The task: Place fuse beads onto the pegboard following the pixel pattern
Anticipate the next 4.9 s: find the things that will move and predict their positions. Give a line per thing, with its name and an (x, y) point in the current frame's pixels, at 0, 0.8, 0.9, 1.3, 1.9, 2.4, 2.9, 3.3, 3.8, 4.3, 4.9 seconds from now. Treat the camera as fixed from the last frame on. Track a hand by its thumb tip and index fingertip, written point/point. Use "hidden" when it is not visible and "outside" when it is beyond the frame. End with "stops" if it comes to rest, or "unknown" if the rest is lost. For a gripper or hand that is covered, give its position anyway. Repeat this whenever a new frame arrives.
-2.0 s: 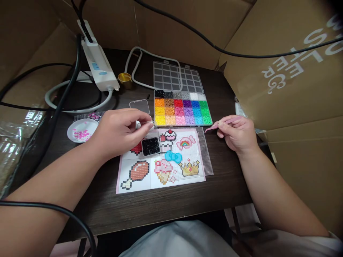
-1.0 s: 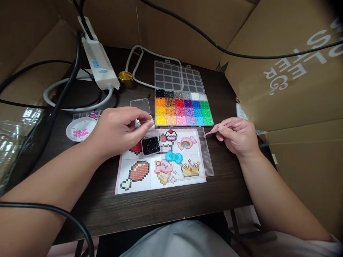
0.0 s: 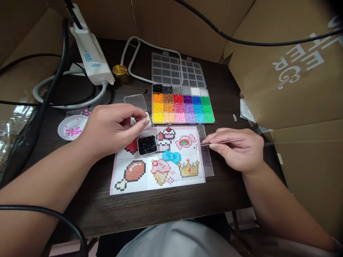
pink tweezers: (221, 141) (225, 124) (222, 127) (220, 129) (218, 134) (215, 137) (215, 134) (219, 130) (214, 132) (212, 136) (212, 135)
right hand: (210, 145)/(208, 145) (227, 123)/(223, 119) (224, 127)/(219, 124) (216, 131)/(210, 126) (212, 140)/(207, 138) (208, 141)/(202, 141) (209, 138)/(204, 135) (218, 131)/(211, 128) (204, 135)/(200, 135) (200, 140)/(197, 138) (200, 139)/(197, 138)

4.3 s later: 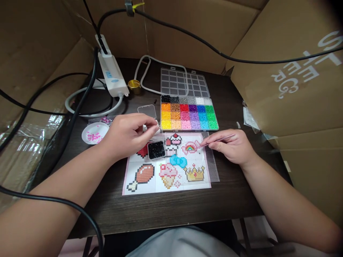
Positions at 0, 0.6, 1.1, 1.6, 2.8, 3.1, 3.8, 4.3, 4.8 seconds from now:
pink tweezers: (217, 141) (216, 141) (217, 140) (218, 140) (221, 134) (219, 140) stops
right hand: (206, 145)/(203, 144) (205, 145)/(203, 144) (209, 144)/(207, 143) (210, 143)/(207, 141) (214, 137)/(209, 137) (213, 143)/(210, 142) stops

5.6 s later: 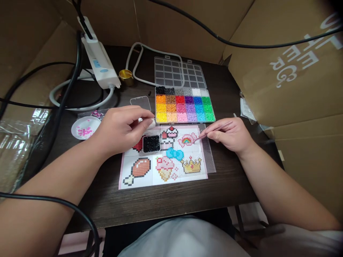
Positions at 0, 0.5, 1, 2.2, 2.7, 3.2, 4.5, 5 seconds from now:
pink tweezers: (213, 131) (214, 131) (219, 123) (214, 132) (214, 132) (215, 132) (184, 134) (177, 142)
right hand: (204, 135)/(202, 135) (204, 135)/(201, 135) (211, 123)/(207, 122) (205, 135)/(203, 135) (205, 135)/(204, 135) (206, 135)/(205, 135) (169, 140)/(164, 139) (167, 143)/(162, 144)

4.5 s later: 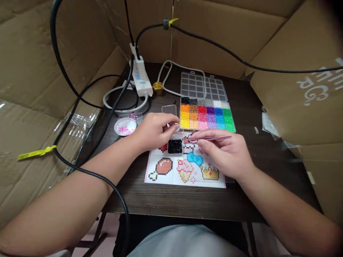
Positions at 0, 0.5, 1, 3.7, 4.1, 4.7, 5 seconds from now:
pink tweezers: (210, 138) (201, 144) (202, 144) hidden hidden (241, 148) (241, 148)
right hand: (196, 141)/(192, 140) (192, 144)/(187, 145) (192, 144)/(188, 146) unknown

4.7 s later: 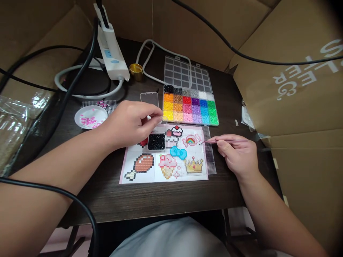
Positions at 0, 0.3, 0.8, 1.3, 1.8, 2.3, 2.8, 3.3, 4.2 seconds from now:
pink tweezers: (223, 141) (223, 141) (229, 140) (209, 142) (187, 144) (186, 144) (185, 144) (185, 144) (196, 139)
right hand: (216, 140)/(211, 141) (215, 140)/(211, 141) (220, 138)/(215, 138) (195, 141)/(190, 141) (176, 144)/(171, 144) (175, 145)/(170, 145) (174, 145)/(169, 145) (174, 145)/(169, 144) (184, 139)/(180, 138)

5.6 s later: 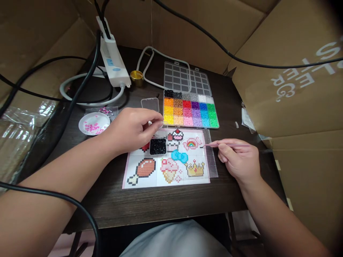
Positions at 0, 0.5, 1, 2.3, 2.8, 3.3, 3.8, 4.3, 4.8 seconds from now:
pink tweezers: (225, 145) (225, 145) (226, 145) hidden (199, 149) (192, 152) (186, 151) stops

